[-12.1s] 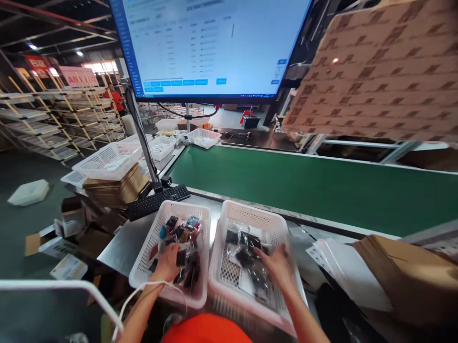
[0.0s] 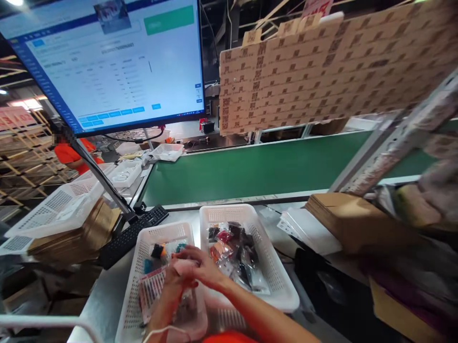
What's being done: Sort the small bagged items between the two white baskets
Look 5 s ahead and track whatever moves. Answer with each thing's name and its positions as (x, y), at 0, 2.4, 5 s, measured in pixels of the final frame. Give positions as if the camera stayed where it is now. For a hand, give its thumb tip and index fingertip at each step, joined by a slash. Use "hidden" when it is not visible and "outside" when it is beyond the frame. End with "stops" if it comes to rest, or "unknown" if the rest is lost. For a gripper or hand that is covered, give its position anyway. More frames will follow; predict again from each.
teal bagged item: (181, 249) (225, 247) hidden
flat pink and white printed packet: (152, 291) (152, 291) (225, 247)
left hand: (195, 273)/(189, 262) (201, 266)/(198, 249) (168, 335)/(164, 285)
right hand: (179, 271)/(177, 254) (219, 244)/(221, 243) (231, 235)/(242, 222)

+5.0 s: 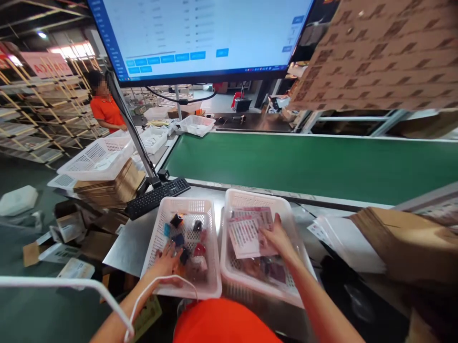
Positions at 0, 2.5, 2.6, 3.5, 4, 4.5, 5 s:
flat pink and white printed packet: (250, 234) (269, 268) (269, 268) (269, 268) (269, 268) hidden hidden
right hand: (261, 225)/(272, 215) (268, 223)/(265, 216) (259, 231)/(254, 221) (243, 241)/(234, 228) (246, 243)/(252, 219) unknown

